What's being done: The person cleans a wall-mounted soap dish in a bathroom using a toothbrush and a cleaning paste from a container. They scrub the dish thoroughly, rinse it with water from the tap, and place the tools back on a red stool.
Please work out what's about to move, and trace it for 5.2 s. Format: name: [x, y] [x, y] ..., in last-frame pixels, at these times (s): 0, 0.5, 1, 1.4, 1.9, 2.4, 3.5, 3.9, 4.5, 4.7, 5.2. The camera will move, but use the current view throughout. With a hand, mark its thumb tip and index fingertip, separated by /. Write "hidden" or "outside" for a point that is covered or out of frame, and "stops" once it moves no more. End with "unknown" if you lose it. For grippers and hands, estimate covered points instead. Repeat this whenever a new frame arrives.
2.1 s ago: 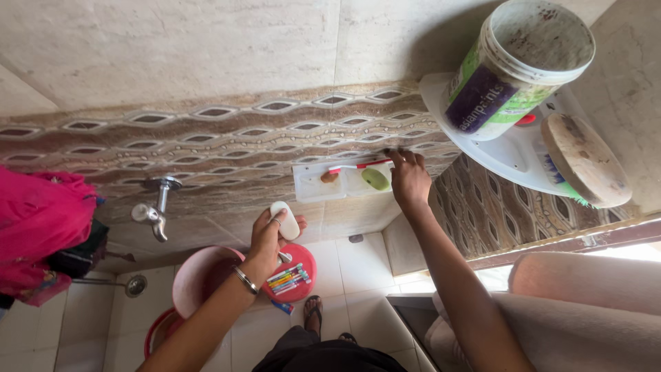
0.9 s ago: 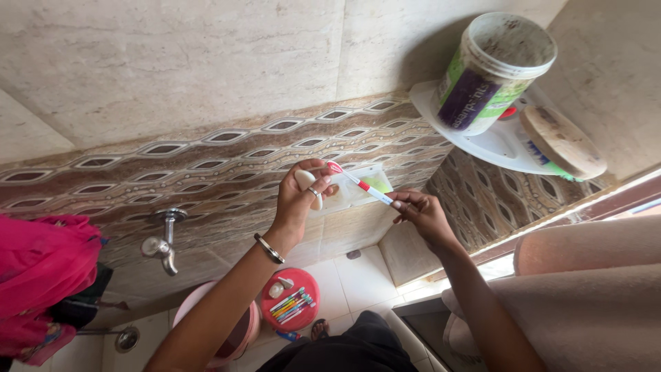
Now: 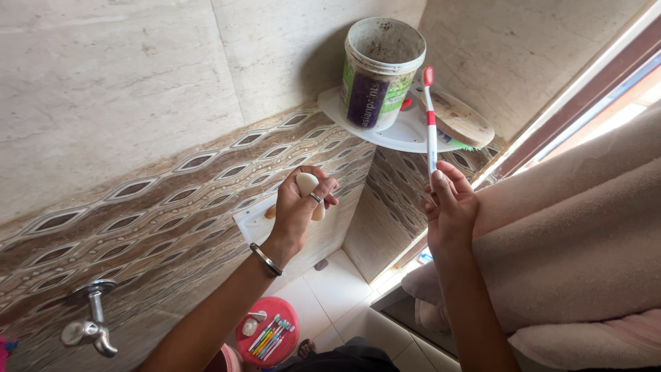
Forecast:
red and white toothbrush: [431, 121] [412, 125] stops
white soap bar: [311, 194] [307, 199] [236, 224] [229, 263] [244, 264] [263, 288] hidden hidden hidden hidden hidden
green soap bar: [317, 197] [317, 197] [317, 197] [314, 194] [309, 191] [274, 262] outside [288, 348] [310, 302] [306, 297] [302, 301]
round red stool: [268, 331] [268, 331] [268, 331] [268, 331] [268, 331] [268, 331] [268, 331] [268, 331] [268, 331] [268, 331] outside
left hand: [332, 179]/[323, 178] [324, 184]/[318, 184] [243, 205]/[238, 203] [224, 251]/[224, 243] [228, 253]/[238, 246] [240, 286]/[250, 271] outside/[242, 371] outside/[273, 355] [286, 371]/[294, 360] [284, 364]/[292, 355] [278, 366]/[278, 365]
right hand: [437, 174]/[439, 166] [438, 159]/[429, 157] [322, 207]/[316, 202] [304, 213]/[301, 200] [317, 191]/[318, 189] [278, 262]/[269, 252] outside/[252, 363] [288, 349]/[287, 347] [308, 304]/[311, 297] [305, 301]/[307, 293] [295, 296]/[299, 285]

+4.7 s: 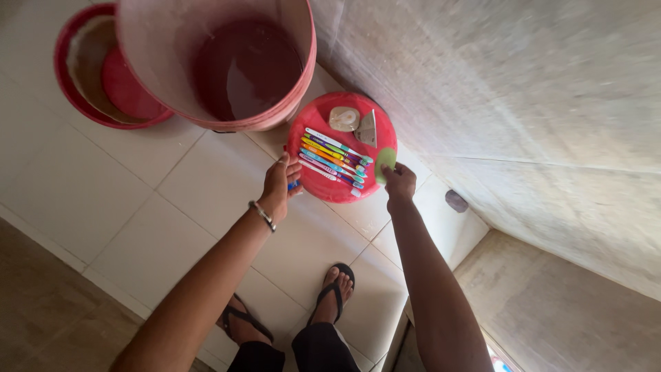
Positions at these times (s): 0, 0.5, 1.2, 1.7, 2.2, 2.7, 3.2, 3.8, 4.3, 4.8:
green soap bar: [385, 165] [374, 157] [346, 187] [240, 202] [196, 182] [187, 204] [187, 204] [187, 204] hidden hidden
round red stool: [342, 147] [333, 147] [305, 171] [195, 189] [152, 166] [140, 203] stops
left hand: [285, 154]/[297, 161] [277, 139]/[274, 135] [246, 165]/[248, 157] [143, 210]/[135, 206] [115, 201]/[113, 201] [118, 221]/[130, 215] [127, 354]/[140, 294] unknown
right hand: [382, 165]/[390, 165] [385, 145]/[399, 146] [361, 184]/[365, 176] [255, 201]/[266, 191] [198, 198]/[223, 187] [190, 211]/[201, 198] outside/[262, 314] unknown

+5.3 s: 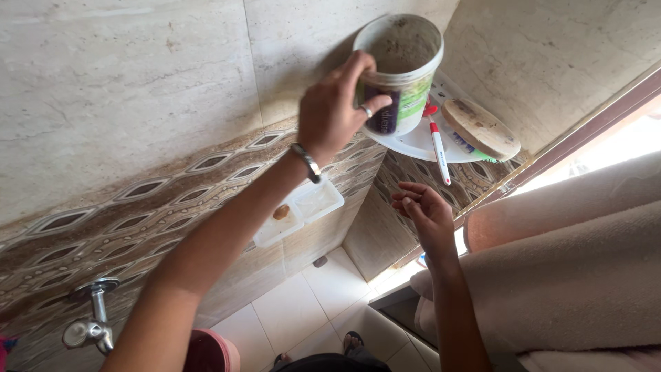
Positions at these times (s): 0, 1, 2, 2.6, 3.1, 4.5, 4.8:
red and white toothbrush: [436, 136] [436, 136] [429, 133] [377, 161] [315, 235] outside outside
Asian Paints plastic container: [398, 74] [330, 194] [327, 191] [337, 190] stops
left hand: [387, 98]/[371, 72] [327, 210]/[314, 196] [335, 212]/[339, 188] [332, 218]/[338, 180] [308, 264]/[275, 242] outside outside
right hand: [406, 199]/[401, 186] [355, 212]/[357, 187] [434, 163]/[448, 143] [399, 188]/[388, 172] [348, 242]/[336, 235] outside outside

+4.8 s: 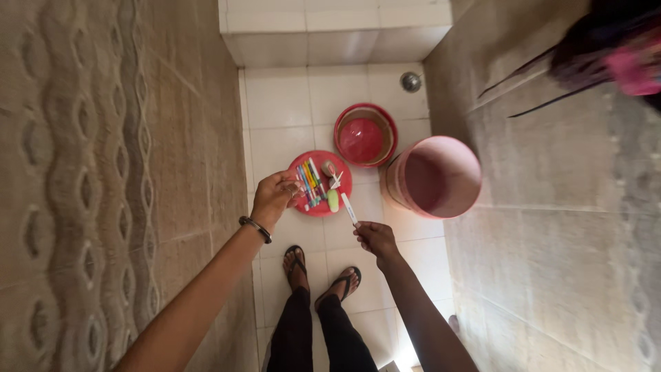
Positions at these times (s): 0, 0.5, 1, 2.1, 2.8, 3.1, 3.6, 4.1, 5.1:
red and white toothbrush: [345, 200] [329, 180] [323, 164] [310, 160] hidden hidden hidden hidden hidden
small brown soap piece: [626, 252] [626, 252] [626, 252] [626, 252] [626, 252] [626, 252] [626, 252] [570, 262] [549, 241]
left hand: [296, 186]/[295, 175] [303, 175]/[300, 171] [307, 168]/[306, 165] [304, 163]/[304, 157] [428, 176]/[429, 167] [541, 246]/[547, 240] [603, 270]/[622, 274] [582, 259]/[588, 260] [594, 254]/[596, 254]
right hand: [358, 225]/[356, 224] [332, 199]/[332, 201] [327, 184]/[326, 184] [346, 177]/[346, 169] [488, 237]/[484, 222] [560, 320]/[560, 305] outside/[604, 356] [627, 295]/[643, 292] [602, 268]/[618, 269]

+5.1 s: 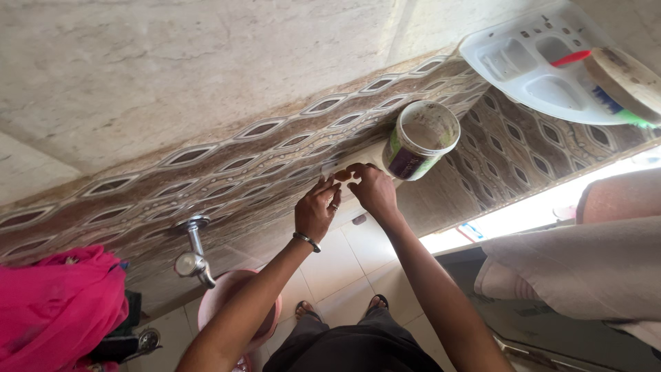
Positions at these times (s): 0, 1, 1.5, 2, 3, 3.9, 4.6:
small brown soap piece: [343, 176] [305, 216] [204, 258] [199, 267] [189, 270] [190, 275] [192, 263]
left hand: [338, 194]/[338, 188] [277, 270]/[264, 254] [226, 274]/[185, 264] [221, 273]/[193, 253] [215, 281]/[177, 257] [217, 283]/[177, 259] [303, 246]/[302, 220]
right hand: [350, 184]/[350, 168] [303, 221]/[296, 215] [204, 268]/[199, 256] [202, 255]/[200, 248] [209, 244]/[205, 239] [217, 242]/[213, 240] [316, 206]/[320, 209]

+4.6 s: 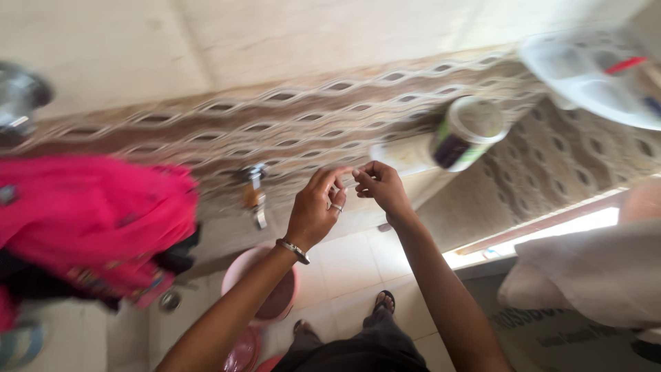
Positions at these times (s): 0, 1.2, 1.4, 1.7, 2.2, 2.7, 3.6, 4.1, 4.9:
Asian Paints plastic container: [468, 133] [408, 178] [409, 171] [436, 138] [613, 23] [591, 36] [574, 42] stops
red toothbrush: [624, 65] [624, 65] [624, 65] [624, 65] [634, 67] outside [431, 164] [409, 159] [404, 164]
left hand: [346, 192]/[351, 167] [449, 164]/[449, 157] [444, 164]/[443, 161] [465, 134]/[476, 121] [645, 18]/outside [619, 41]/[652, 14] [447, 124]/[470, 91] [371, 173]/[355, 153] [366, 167]/[364, 159]
right hand: [355, 171]/[357, 177] [431, 158]/[423, 157] [418, 163]/[410, 156] [498, 117]/[494, 110] [627, 67]/[632, 63] outside [447, 172]/[444, 160] [427, 162]/[422, 158] [431, 154]/[419, 156]

